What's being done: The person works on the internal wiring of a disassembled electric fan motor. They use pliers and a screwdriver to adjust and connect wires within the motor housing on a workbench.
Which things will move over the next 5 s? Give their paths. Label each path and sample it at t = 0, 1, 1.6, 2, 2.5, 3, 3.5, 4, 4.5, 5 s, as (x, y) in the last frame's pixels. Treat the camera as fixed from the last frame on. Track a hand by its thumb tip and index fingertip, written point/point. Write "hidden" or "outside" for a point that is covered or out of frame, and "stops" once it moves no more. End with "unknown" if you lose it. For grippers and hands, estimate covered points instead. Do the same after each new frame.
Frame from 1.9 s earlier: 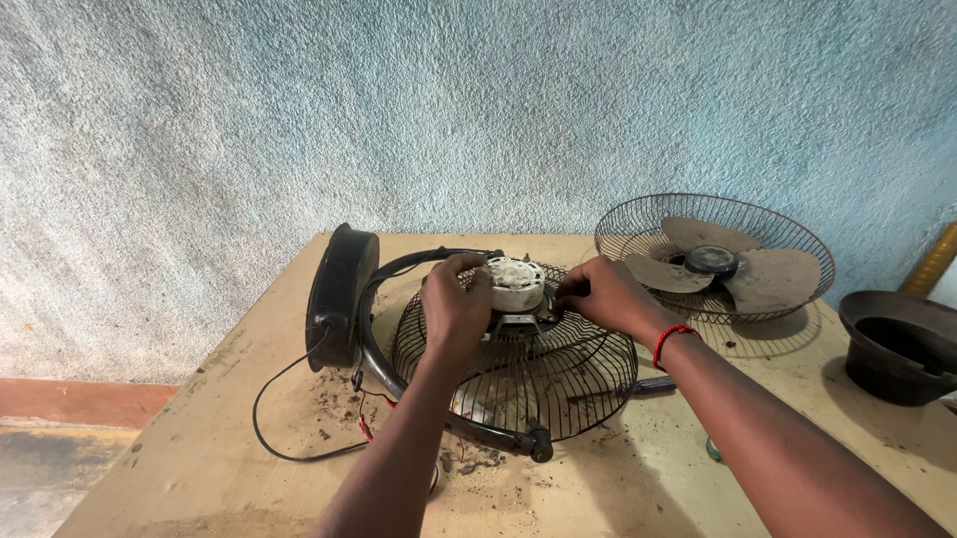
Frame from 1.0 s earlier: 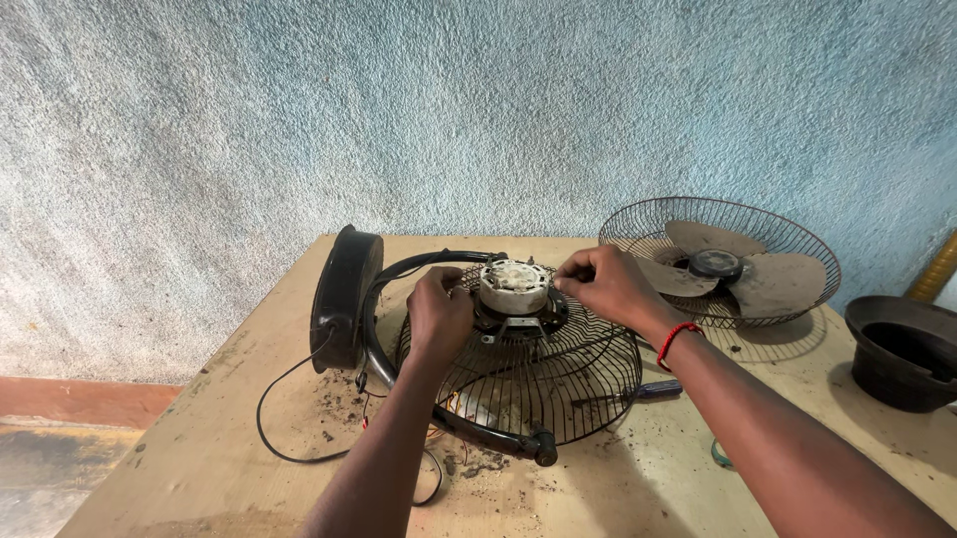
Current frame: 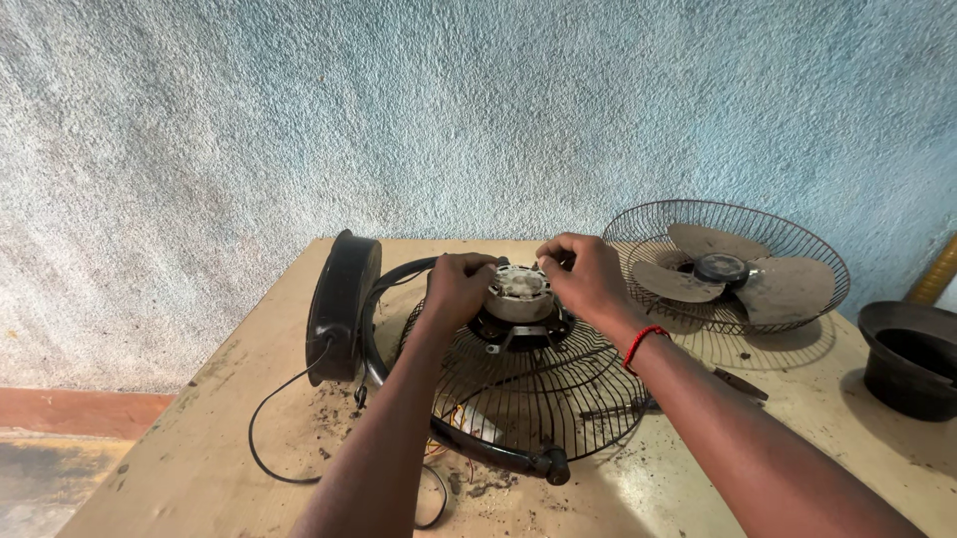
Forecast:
left hand: (493, 267)/(495, 262) (481, 276)/(489, 266) stops
right hand: (543, 261)/(540, 258) (536, 274)/(544, 276) (532, 277)/(543, 277) (534, 278)/(547, 280) (543, 275)/(541, 275) (563, 280)/(554, 277) (559, 284)/(561, 281) (553, 287)/(555, 286) (553, 288)/(555, 284) (542, 287)/(547, 280)

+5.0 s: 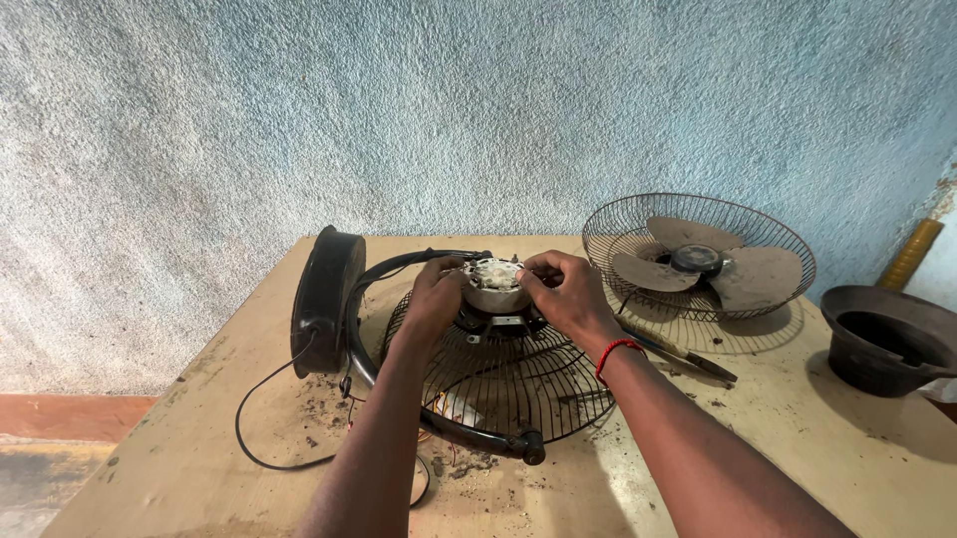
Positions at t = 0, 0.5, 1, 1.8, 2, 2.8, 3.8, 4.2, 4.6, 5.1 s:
right hand: (521, 278)/(526, 272) (523, 277)/(523, 265) (523, 279)/(524, 266) (523, 278)/(523, 267) (524, 280)/(522, 268) (507, 267)/(501, 260) (476, 261)/(472, 258) (469, 258)/(486, 258) (484, 253)/(481, 252) (475, 259)/(478, 254)

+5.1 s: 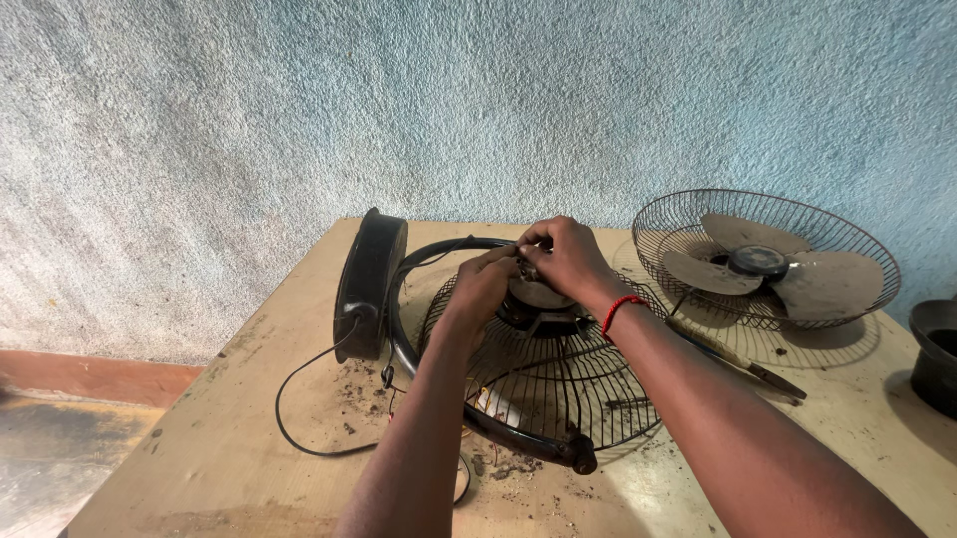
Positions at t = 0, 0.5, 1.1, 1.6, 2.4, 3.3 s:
right hand: (521, 249)/(523, 245) (543, 249)/(527, 249) (519, 250)/(531, 255) (519, 247)/(518, 246) (520, 251)/(522, 249) (555, 224)/(554, 229)

